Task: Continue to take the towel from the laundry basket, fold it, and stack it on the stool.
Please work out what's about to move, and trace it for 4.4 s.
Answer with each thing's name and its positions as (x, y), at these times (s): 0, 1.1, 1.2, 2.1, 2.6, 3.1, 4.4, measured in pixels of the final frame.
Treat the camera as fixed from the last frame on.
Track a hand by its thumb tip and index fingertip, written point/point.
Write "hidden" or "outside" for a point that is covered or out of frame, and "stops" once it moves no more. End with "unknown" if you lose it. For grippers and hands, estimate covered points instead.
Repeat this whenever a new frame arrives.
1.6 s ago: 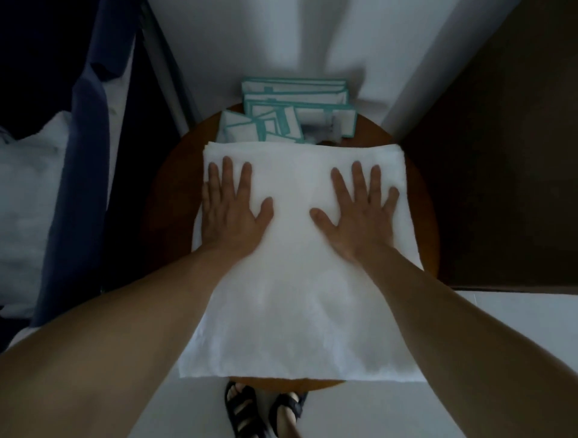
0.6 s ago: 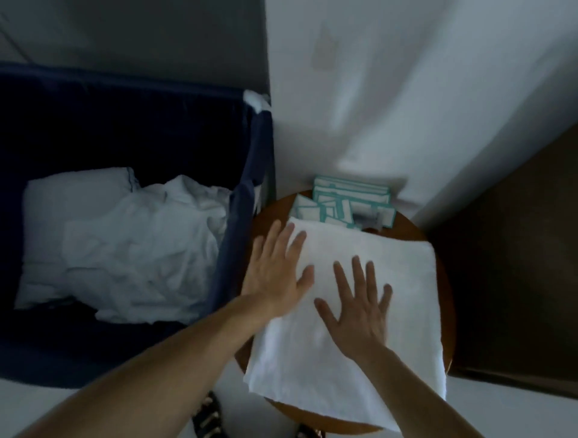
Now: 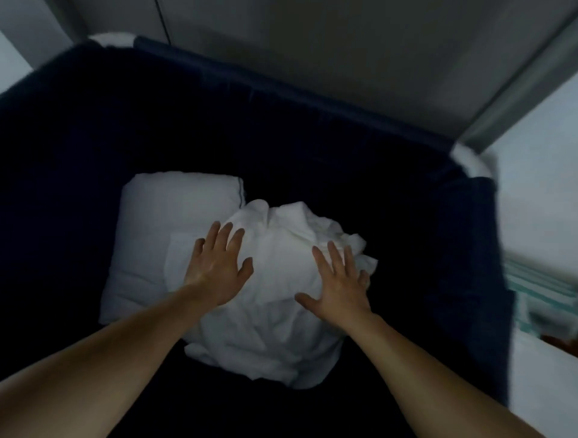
white towel: (289, 248) (303, 252) (330, 252) hidden hidden outside hidden
left hand: (250, 256)/(238, 226) (287, 277)/(271, 199) (311, 292)/(294, 195) unknown
right hand: (294, 294)/(316, 246) (313, 251)/(319, 213) (348, 246)/(373, 181) unknown

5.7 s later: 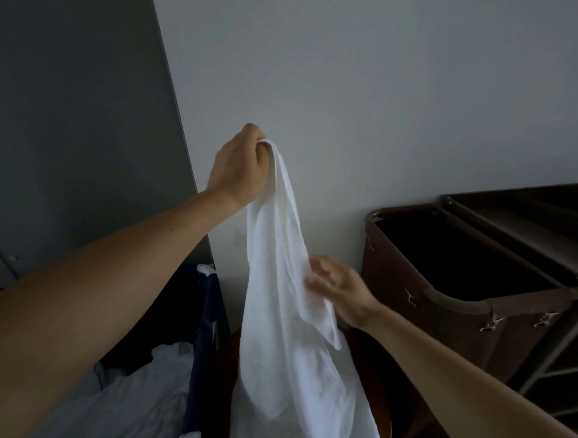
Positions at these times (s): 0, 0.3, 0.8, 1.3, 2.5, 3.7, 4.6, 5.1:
white towel: (289, 316) (281, 285) (317, 342) (291, 264) (322, 350) (319, 351) (297, 334) (314, 333)
left hand: (256, 139)/(258, 145) (255, 86)/(260, 89) (294, 288)/(307, 249) (284, 129)/(294, 134) (309, 319)/(327, 292) (316, 303)/(323, 321) (274, 223)/(283, 219) (298, 283)/(315, 258)
right hand: (299, 278)/(299, 268) (298, 299)/(305, 276) (298, 256)/(305, 244) (332, 276)/(341, 266) (335, 273)/(336, 274) (312, 270)/(309, 265) (326, 273)/(315, 279) (341, 226)/(327, 236)

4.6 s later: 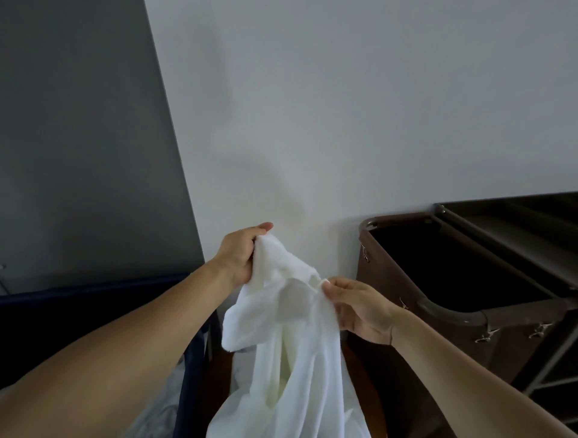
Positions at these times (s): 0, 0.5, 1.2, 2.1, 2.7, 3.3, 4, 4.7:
white towel: (289, 348) (307, 347) (307, 344) (311, 342) (308, 309) (306, 270) (320, 278) (330, 278)
left hand: (268, 233)/(276, 228) (291, 295)/(308, 269) (291, 240)/(288, 245) (299, 247)/(317, 244) (295, 239)/(289, 226) (259, 265)/(268, 283) (247, 260)/(246, 276) (250, 256)/(253, 270)
right hand: (319, 284)/(308, 291) (334, 236)/(321, 246) (337, 246)/(332, 257) (305, 244)/(309, 239) (328, 170)/(334, 176) (340, 67)/(342, 80) (390, 83)/(393, 98) (421, 92)/(430, 114)

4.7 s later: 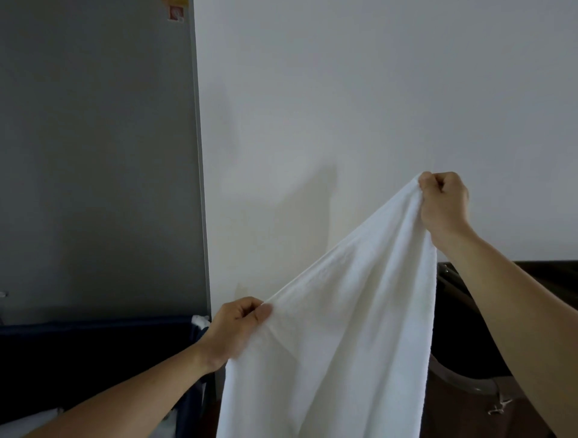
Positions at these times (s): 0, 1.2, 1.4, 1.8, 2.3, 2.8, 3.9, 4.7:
white towel: (348, 334) (346, 328) (356, 327) (348, 320) (335, 349) (319, 376) (298, 293) (291, 299)
left hand: (272, 306)/(272, 319) (291, 303)/(287, 313) (293, 335)/(293, 332) (239, 268)/(248, 273) (313, 241)/(315, 258) (312, 271)/(335, 283) (294, 142)/(298, 150) (194, 178)/(194, 194)
right hand: (427, 174)/(436, 193) (387, 189)/(392, 208) (396, 174)/(398, 190) (427, 192)/(430, 209) (355, 233)/(359, 243) (336, 301)/(305, 279) (382, 300)/(374, 306) (379, 205)/(402, 197)

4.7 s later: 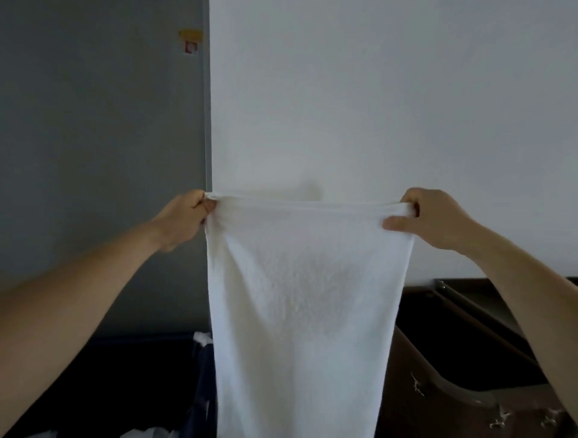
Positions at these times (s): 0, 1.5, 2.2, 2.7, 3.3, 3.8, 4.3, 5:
white towel: (303, 312) (306, 297) (315, 427) outside outside outside outside outside
left hand: (213, 198)/(212, 213) (240, 175)/(240, 185) (213, 291)/(219, 297) outside outside (255, 419)/(252, 422) outside outside
right hand: (382, 224)/(403, 217) (392, 189)/(398, 191) (430, 295)/(440, 299) (417, 434)/outside outside (357, 437)/outside outside outside

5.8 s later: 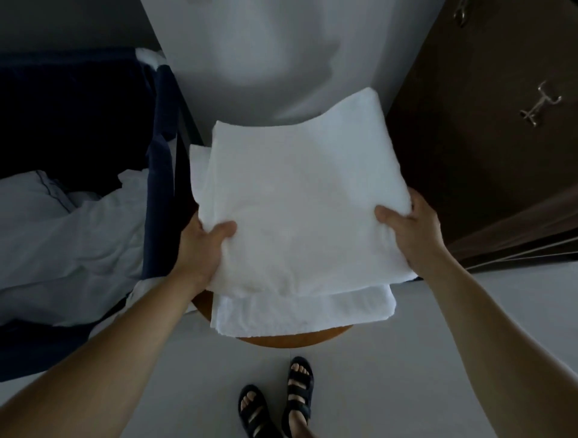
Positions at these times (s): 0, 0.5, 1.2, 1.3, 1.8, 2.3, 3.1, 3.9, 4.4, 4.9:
white towel: (303, 208) (302, 232) (302, 224) stops
white towel: hidden hidden hidden hidden (177, 221) (177, 221) (137, 224) outside (314, 128) (326, 198)
left hand: (233, 222)/(224, 206) (234, 262)/(219, 272) (290, 283)/(278, 248) (285, 289)/(274, 253) (77, 190)/(47, 147) (32, 224)/(21, 202) (45, 233)/(40, 192) unknown
right hand: (376, 207)/(391, 187) (377, 238)/(386, 246) (314, 271)/(323, 238) (312, 274)/(320, 241) (102, 175)/(117, 123) (97, 237)/(97, 200) (72, 203)/(79, 197) unknown

